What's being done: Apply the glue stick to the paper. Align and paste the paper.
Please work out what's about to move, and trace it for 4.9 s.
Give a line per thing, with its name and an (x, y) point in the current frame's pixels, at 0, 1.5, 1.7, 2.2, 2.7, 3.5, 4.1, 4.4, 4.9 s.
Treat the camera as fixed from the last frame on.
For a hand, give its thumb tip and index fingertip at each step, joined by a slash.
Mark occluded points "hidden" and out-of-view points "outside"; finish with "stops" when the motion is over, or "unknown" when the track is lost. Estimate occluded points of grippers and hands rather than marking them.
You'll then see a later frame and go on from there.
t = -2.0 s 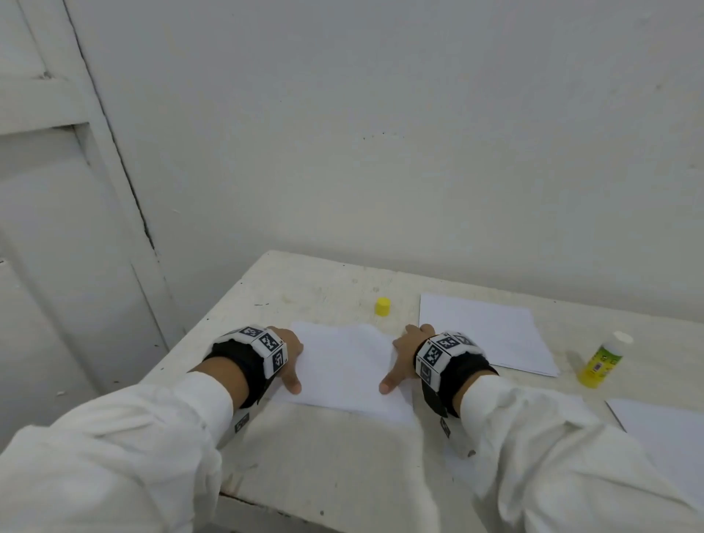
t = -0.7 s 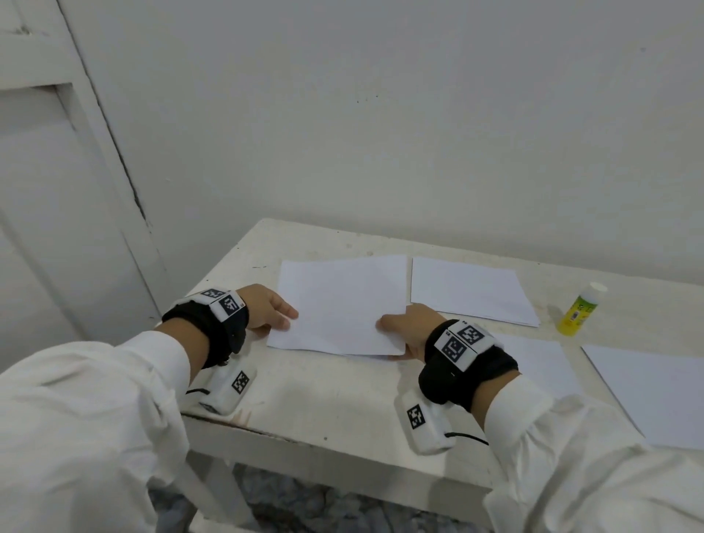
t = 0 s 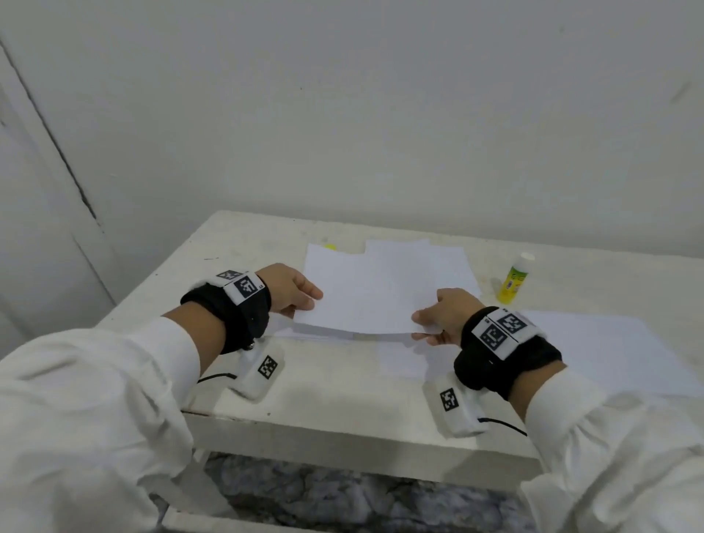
white paper sheet: (368, 290) (449, 338) (449, 339) (450, 341) (439, 343) stops
left hand: (309, 305)/(318, 297) (391, 358)/(395, 348) (390, 358)/(395, 349) (389, 359)/(395, 349) (385, 361)/(389, 319) (401, 374)/(393, 301) (491, 390)/(475, 313) (406, 376)/(391, 303) (391, 377)/(383, 307)
right hand: (414, 319)/(422, 303) (505, 367)/(522, 365) (515, 369)/(526, 368) (513, 372)/(527, 369) (509, 370)/(508, 336) (473, 384)/(470, 314) (506, 399)/(489, 319) (516, 391)/(477, 320) (409, 384)/(395, 316)

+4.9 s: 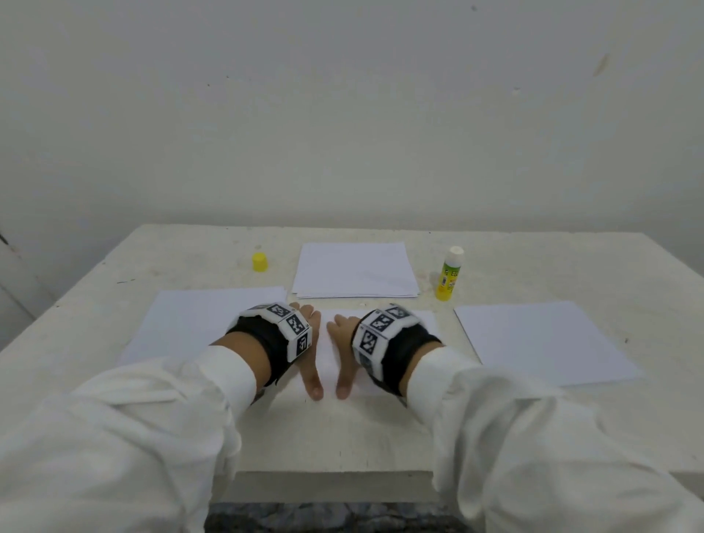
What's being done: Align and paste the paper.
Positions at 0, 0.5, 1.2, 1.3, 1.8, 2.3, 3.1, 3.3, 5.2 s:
white paper sheet: (333, 352) (333, 352) (370, 345) (369, 336) (348, 271) (353, 275) (354, 269) stops
left hand: (318, 396)/(316, 316) (325, 394)/(311, 324) (310, 348)/(324, 327) (308, 341)/(321, 318) (300, 279)/(303, 256) (306, 283)/(311, 265) (504, 358)/(464, 328) (506, 359)/(467, 326) (462, 362)/(450, 331)
right hand: (338, 401)/(329, 325) (441, 390)/(419, 307) (434, 365)/(430, 331) (429, 349)/(427, 326) (396, 276)/(396, 277) (392, 302)/(405, 287) (539, 375)/(575, 361) (537, 380)/(572, 371) (590, 382)/(587, 372)

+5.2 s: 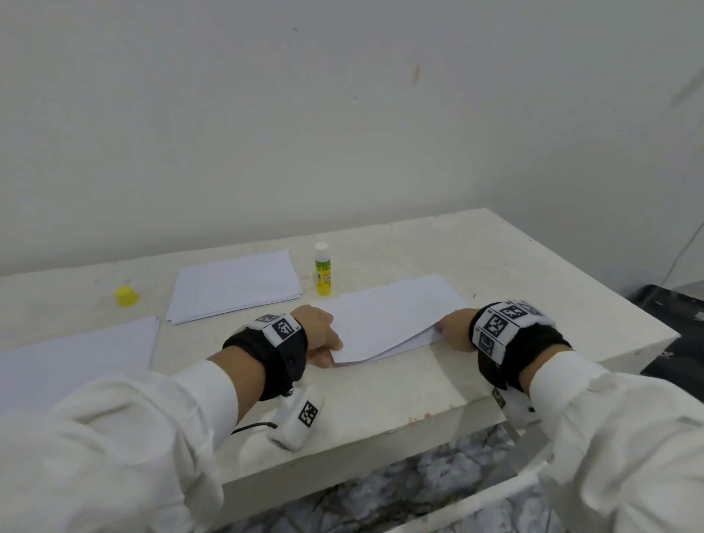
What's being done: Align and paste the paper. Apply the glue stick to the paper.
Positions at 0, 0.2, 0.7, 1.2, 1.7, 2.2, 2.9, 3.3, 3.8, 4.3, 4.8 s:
glue stick: (322, 269) (322, 269) (323, 267) (292, 251) (188, 308) (252, 302) (195, 326) (175, 357) (247, 366) (322, 299) (305, 294)
white paper sheet: (391, 318) (342, 343) (282, 358) (303, 374) stops
left hand: (338, 346)/(330, 321) (278, 354)/(282, 338) (206, 374)/(209, 360) (203, 383)/(207, 357) (204, 390)/(199, 358) (191, 418)/(196, 360) (187, 422)/(191, 340) (180, 430)/(199, 358) (183, 423)/(192, 335) (183, 431)/(205, 338) (280, 375)/(278, 317)
right hand: (449, 336)/(449, 328) (406, 301)/(409, 310) (318, 282)/(334, 280) (293, 257)/(300, 255) (181, 308)/(199, 306) (247, 301)/(261, 298) (188, 329)/(210, 324) (164, 361)/(190, 354) (240, 372)/(262, 362) (313, 300)/(329, 304) (300, 295)/(317, 292)

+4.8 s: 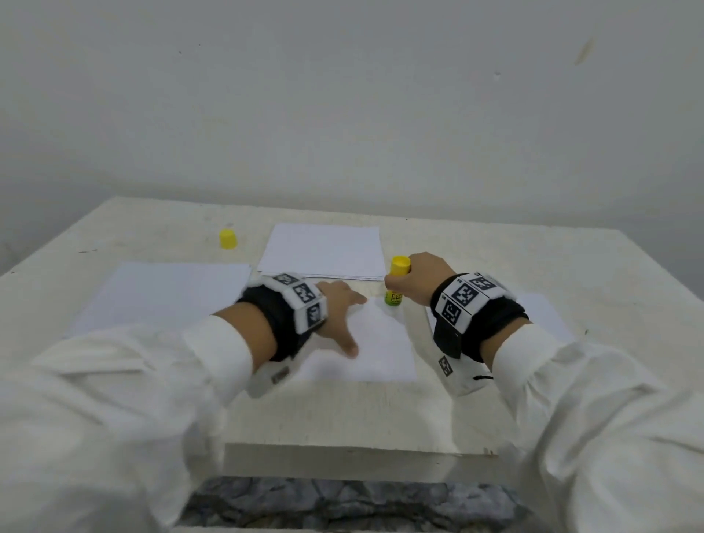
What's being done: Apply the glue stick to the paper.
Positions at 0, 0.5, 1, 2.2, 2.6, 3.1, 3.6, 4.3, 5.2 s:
glue stick: (396, 280) (406, 315) (440, 263) (415, 259) stops
white paper sheet: (165, 297) (165, 297) (165, 297) (165, 297) (165, 297) (165, 297) (149, 290) (109, 286) (153, 278)
left hand: (353, 355)/(360, 295) (371, 360)/(373, 306) (371, 366)/(366, 318) (176, 306)/(178, 286) (134, 318)/(141, 280) (135, 319)/(142, 281) (135, 322)/(143, 280) (97, 280)/(57, 283) (102, 302)/(95, 289)
right hand: (389, 280)/(409, 282) (396, 315)/(421, 319) (437, 272)/(436, 261) (290, 289)/(308, 291) (218, 303)/(255, 264) (218, 306)/(252, 268) (194, 296)/(217, 283) (197, 297)/(210, 301) (237, 287)/(242, 282)

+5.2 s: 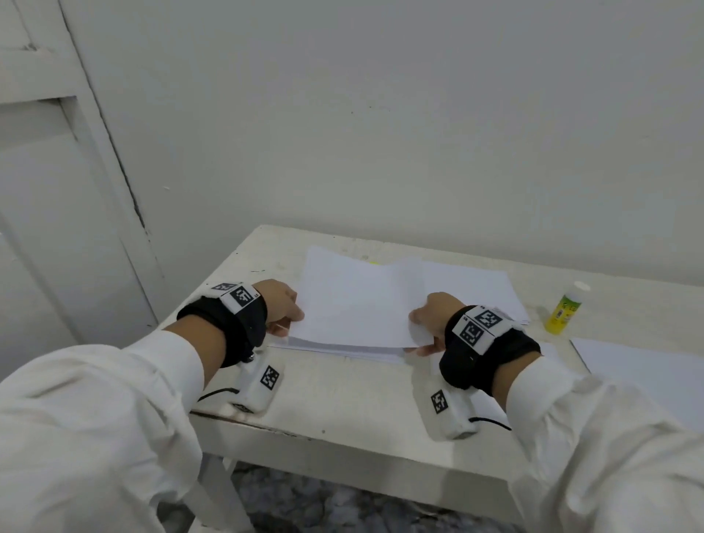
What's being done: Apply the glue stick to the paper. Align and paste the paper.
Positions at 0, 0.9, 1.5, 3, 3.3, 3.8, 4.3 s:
white paper sheet: (357, 303) (514, 369) (520, 371) (542, 380) (537, 383) (505, 371) (505, 371)
left hand: (298, 319)/(295, 306) (440, 386)/(445, 375) (442, 390)/(446, 381) (438, 391)/(445, 383) (439, 389)/(441, 360) (439, 394)/(438, 344) (436, 399)/(429, 333)
right hand: (410, 317)/(414, 313) (562, 405)/(579, 391) (566, 409)/(573, 392) (575, 416)/(583, 405) (576, 415)/(584, 383) (453, 409)/(463, 377) (549, 415)/(535, 342)

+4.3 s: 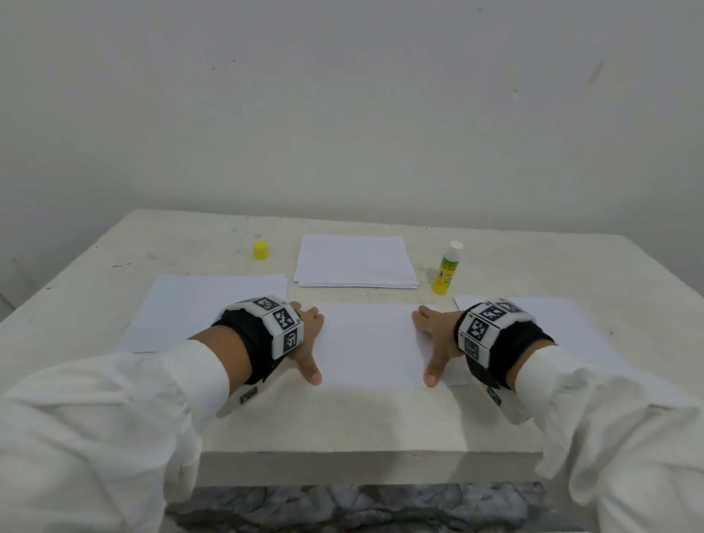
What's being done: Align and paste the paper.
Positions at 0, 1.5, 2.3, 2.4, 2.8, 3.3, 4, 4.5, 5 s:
white paper sheet: (368, 345) (368, 345) (392, 342) (393, 344) (369, 285) (351, 259) stops
left hand: (320, 378)/(318, 310) (339, 387)/(333, 304) (341, 361)/(332, 284) (332, 348)/(334, 297) (303, 288)/(315, 277) (314, 267)/(307, 259) (435, 313)/(424, 309) (499, 338)/(469, 300) (501, 337)/(472, 308)
right hand: (425, 375)/(419, 305) (347, 388)/(319, 332) (459, 378)/(425, 304) (459, 379)/(426, 309) (414, 306)/(408, 294) (394, 270)/(400, 268) (492, 333)/(503, 333) (529, 356)/(559, 357) (524, 355)/(566, 361)

